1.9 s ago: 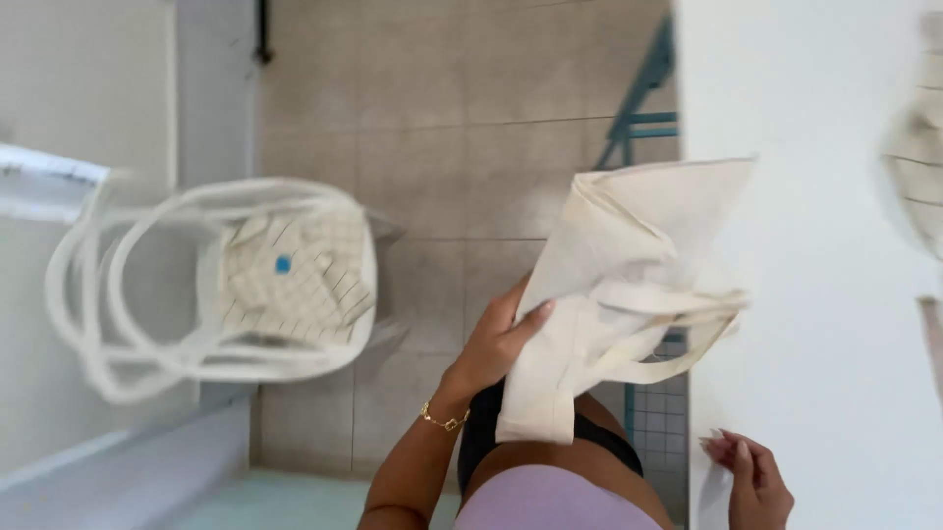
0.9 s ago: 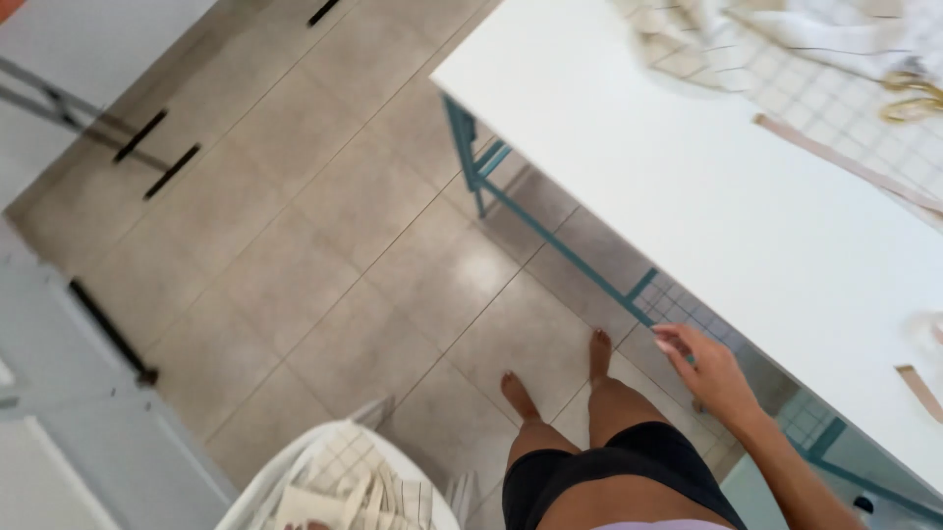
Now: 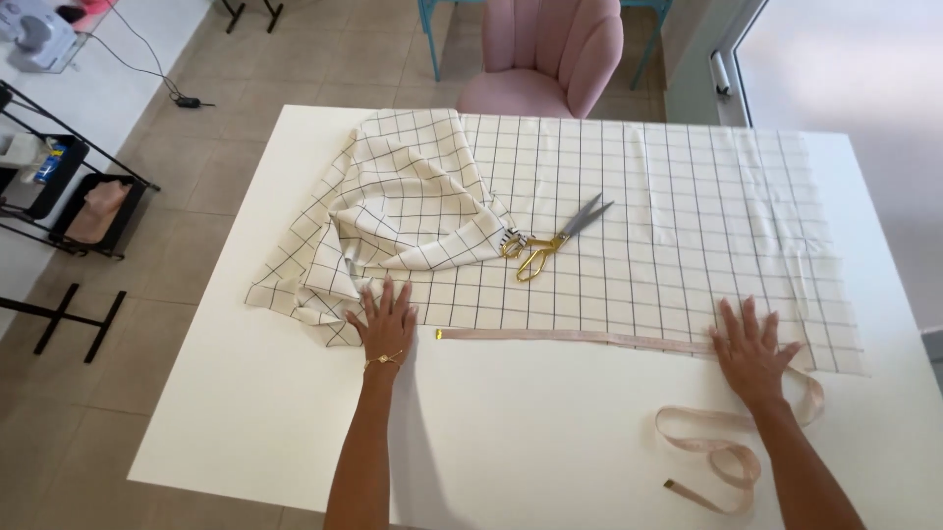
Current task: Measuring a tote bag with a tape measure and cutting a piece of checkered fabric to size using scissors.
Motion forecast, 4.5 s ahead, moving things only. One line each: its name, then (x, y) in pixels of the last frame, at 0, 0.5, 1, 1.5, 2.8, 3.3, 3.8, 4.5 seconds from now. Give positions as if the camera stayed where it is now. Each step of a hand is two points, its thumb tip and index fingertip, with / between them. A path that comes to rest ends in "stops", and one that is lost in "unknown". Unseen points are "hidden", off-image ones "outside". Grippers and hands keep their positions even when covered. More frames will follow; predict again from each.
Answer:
pink tape measure: (715, 405) (715, 405) (715, 405) (715, 405) (737, 327) (717, 218) (687, 202) (539, 167)
large checkered fabric: (567, 228) (567, 228) (567, 228) (567, 228) (582, 181) (572, 147) stops
left hand: (413, 309)/(407, 283) (412, 312)/(405, 282) (409, 312)/(402, 283) (410, 310)/(402, 281) (365, 106)/(351, 65) (709, 300)/(732, 307) (561, 251)/(548, 268) (514, 144)/(536, 127)
right hand: (712, 330)/(726, 297) (719, 323)/(727, 291) (713, 308)/(723, 272) (713, 309)/(726, 276) (808, 305)/(792, 327) (698, 118)/(690, 110) (848, 186)/(810, 113) (561, 224)/(572, 231)

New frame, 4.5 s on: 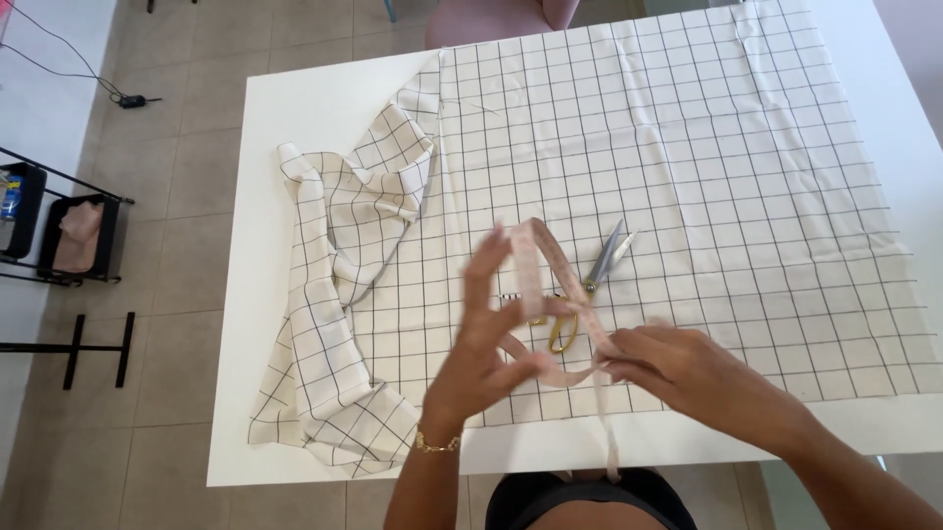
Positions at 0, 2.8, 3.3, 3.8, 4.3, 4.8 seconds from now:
left hand: (553, 364)/(573, 311) outside outside outside outside outside
right hand: (609, 372)/(622, 374) (523, 483)/(517, 483) outside outside outside outside

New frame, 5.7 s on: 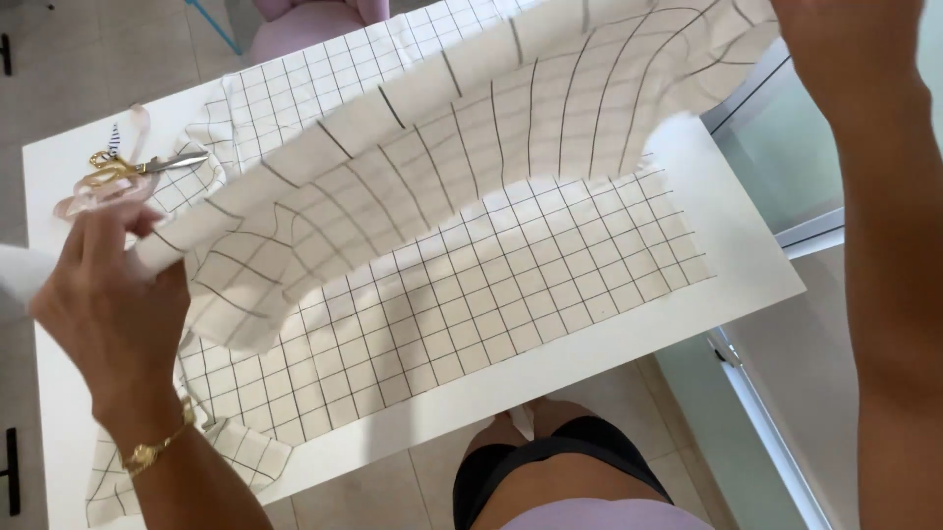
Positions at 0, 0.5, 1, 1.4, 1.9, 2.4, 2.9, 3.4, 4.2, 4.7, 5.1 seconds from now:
small checkered fabric piece: (442, 169) (464, 203) (469, 215) (483, 219) (486, 217) (491, 221) (493, 226) (497, 227) (510, 238) (489, 233) (455, 213)
left hand: (160, 229)/(159, 225) (258, 354)/(263, 351) (248, 352)/(259, 358) (275, 359)/(277, 374) (321, 364)/(314, 372) (329, 371)/(322, 390) (321, 377)/(319, 389) (295, 314)/(293, 343) (269, 296)/(231, 266) (394, 238)/(371, 216) (490, 182)/(471, 189)

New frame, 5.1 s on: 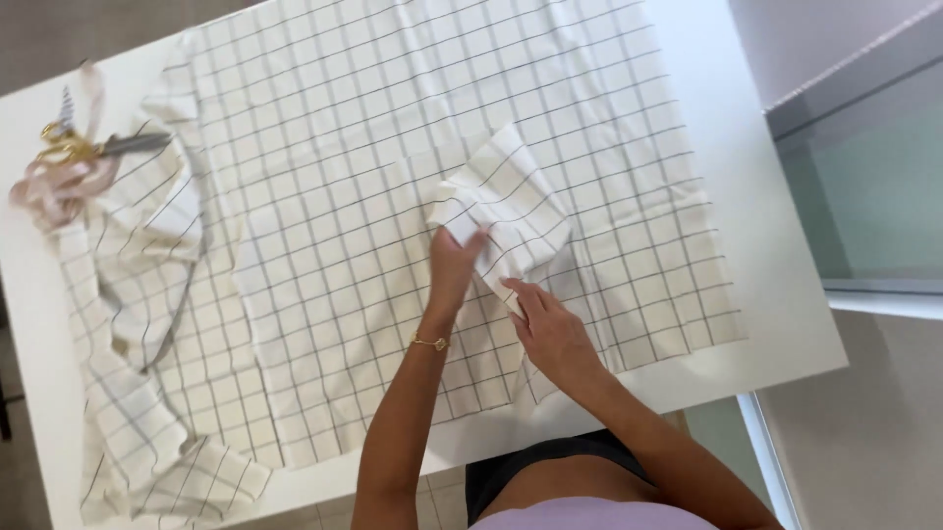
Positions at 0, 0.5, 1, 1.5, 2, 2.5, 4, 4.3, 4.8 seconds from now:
small checkered fabric piece: (442, 287) (691, 244) outside (507, 276) (507, 307) (530, 282) (491, 277) (497, 277) (508, 281)
left hand: (493, 224)/(473, 221) outside outside (276, 175)/(281, 178) (290, 301)/(273, 289) (343, 400)/(346, 395) (288, 418)/(286, 426) (291, 422)/(284, 428) (291, 424)/(293, 435)
right hand: (519, 317)/(510, 282) (892, 297)/(905, 284) outside (411, 480)/(379, 464) (574, 357)/(573, 337) (790, 299)/(802, 295) (748, 314)/(757, 310) stops

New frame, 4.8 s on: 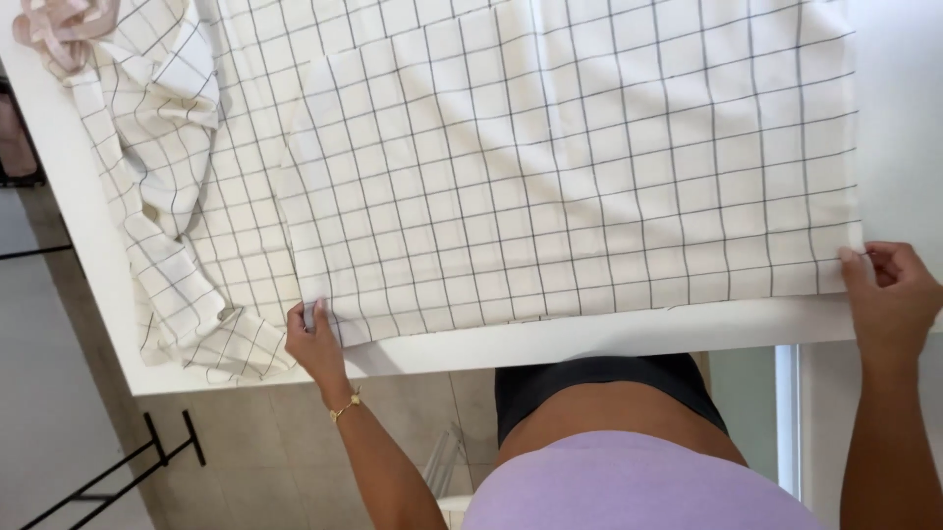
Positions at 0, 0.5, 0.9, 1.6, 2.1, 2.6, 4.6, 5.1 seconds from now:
small checkered fabric piece: (560, 177) (539, 208) (560, 198) (573, 201) (577, 204) (574, 195) (554, 198) (565, 175)
left hand: (317, 301)/(319, 312) (290, 214)/(290, 230) (275, 105)/(276, 122) (276, 99)/(281, 102) (296, 98)/(293, 101) (278, 82)/(284, 90) (251, 124)/(232, 98) outside
right hand: (845, 251)/(861, 249) (857, 165)/(854, 210) outside outside outside outside (388, 280)/(338, 166) outside

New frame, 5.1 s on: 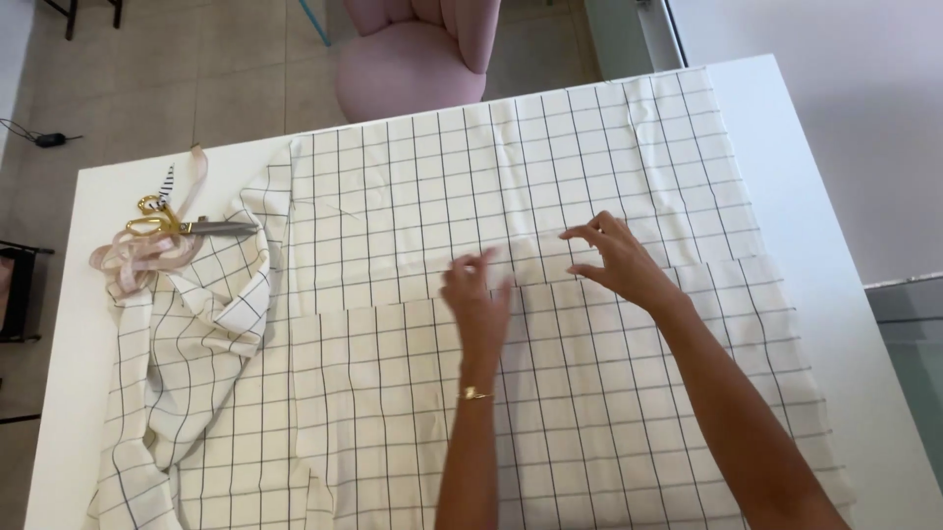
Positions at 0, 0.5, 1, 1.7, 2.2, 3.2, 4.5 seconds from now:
left hand: (506, 275)/(495, 251) (566, 263)/(553, 245) (562, 260)/(550, 241) stops
right hand: (571, 270)/(565, 238) (573, 243)/(566, 219) (552, 217)/(544, 193) (538, 170)/(535, 150) (528, 137)/(523, 104) (526, 151)/(530, 115) (526, 145)/(540, 107)

